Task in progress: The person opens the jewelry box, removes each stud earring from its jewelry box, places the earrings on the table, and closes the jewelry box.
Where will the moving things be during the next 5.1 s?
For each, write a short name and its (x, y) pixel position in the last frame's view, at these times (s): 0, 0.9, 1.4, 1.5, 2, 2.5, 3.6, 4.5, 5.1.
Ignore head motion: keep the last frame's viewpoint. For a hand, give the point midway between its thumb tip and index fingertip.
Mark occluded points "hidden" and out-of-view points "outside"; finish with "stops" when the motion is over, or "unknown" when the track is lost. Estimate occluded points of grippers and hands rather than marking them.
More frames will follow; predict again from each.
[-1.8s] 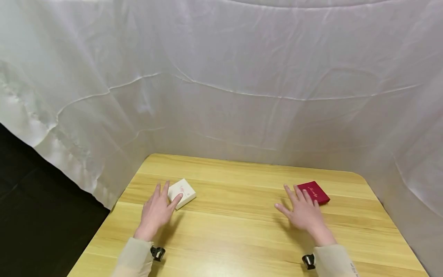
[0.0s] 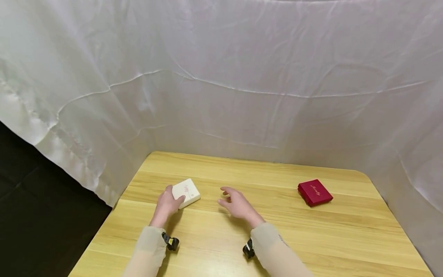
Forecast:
white jewelry box lid with pink print: (186, 192) (197, 199) (211, 199) (215, 200) (228, 205) (235, 212) (238, 216) stops
white jewelry box base with black insert: (188, 199) (198, 206) (212, 206) (216, 207) (229, 212) (235, 219) (238, 222) stops
left hand: (178, 191) (191, 197) (205, 197) (209, 198) (221, 203) (228, 210) (230, 213) (232, 217) (234, 215)
right hand: (220, 194) (207, 196) (222, 195) (225, 195) (239, 202) (246, 209) (251, 212) (248, 217) (248, 218)

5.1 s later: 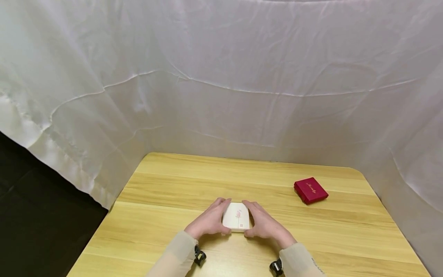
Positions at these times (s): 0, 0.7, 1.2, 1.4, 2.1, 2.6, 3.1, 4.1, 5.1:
white jewelry box lid with pink print: (236, 215) (237, 215) (236, 215) (237, 215) (236, 215) (236, 215) (237, 214) (237, 212) (216, 201)
left hand: (232, 215) (233, 216) (233, 217) (232, 216) (232, 216) (232, 216) (233, 214) (232, 213) (211, 203)

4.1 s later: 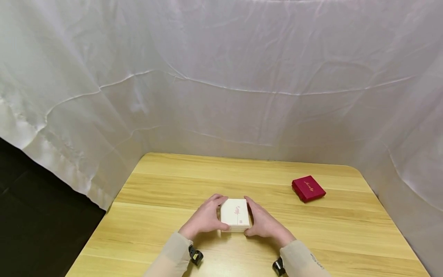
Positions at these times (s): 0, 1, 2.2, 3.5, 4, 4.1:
white jewelry box lid with pink print: (235, 212) (214, 201) (210, 188) stops
left hand: (230, 212) (209, 202) (207, 187) (212, 190) (227, 206) (228, 209)

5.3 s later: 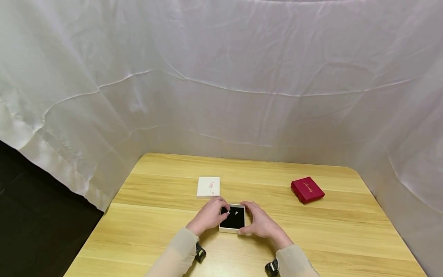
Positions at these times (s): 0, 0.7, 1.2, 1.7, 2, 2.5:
small star stud earring: (228, 212) (228, 213) (228, 214) (217, 212) (204, 209) (186, 207)
left hand: (230, 213) (230, 213) (228, 216) (218, 212) (206, 209) (187, 208)

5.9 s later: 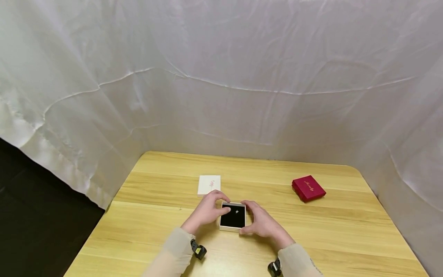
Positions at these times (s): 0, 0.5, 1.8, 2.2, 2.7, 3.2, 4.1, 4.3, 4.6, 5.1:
small star stud earring: (237, 212) (237, 212) (238, 211) (238, 211) (237, 212) (236, 212) (204, 207) (192, 206) (179, 205) (174, 206)
left hand: (231, 206) (236, 212) (239, 212) (239, 213) (238, 215) (236, 214) (205, 207) (193, 206) (179, 205) (174, 206)

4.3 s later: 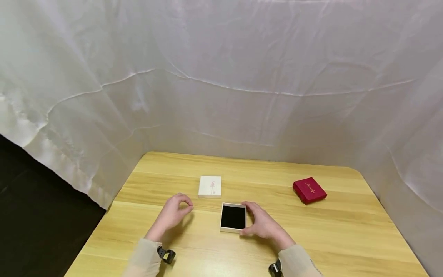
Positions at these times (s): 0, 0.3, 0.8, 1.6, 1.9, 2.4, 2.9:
small star stud earring: (192, 207) (179, 205) (175, 206) (178, 209) (178, 209) (177, 210) hidden
left hand: (194, 207) (180, 206) (175, 207) (179, 209) (179, 209) (178, 205) (187, 191)

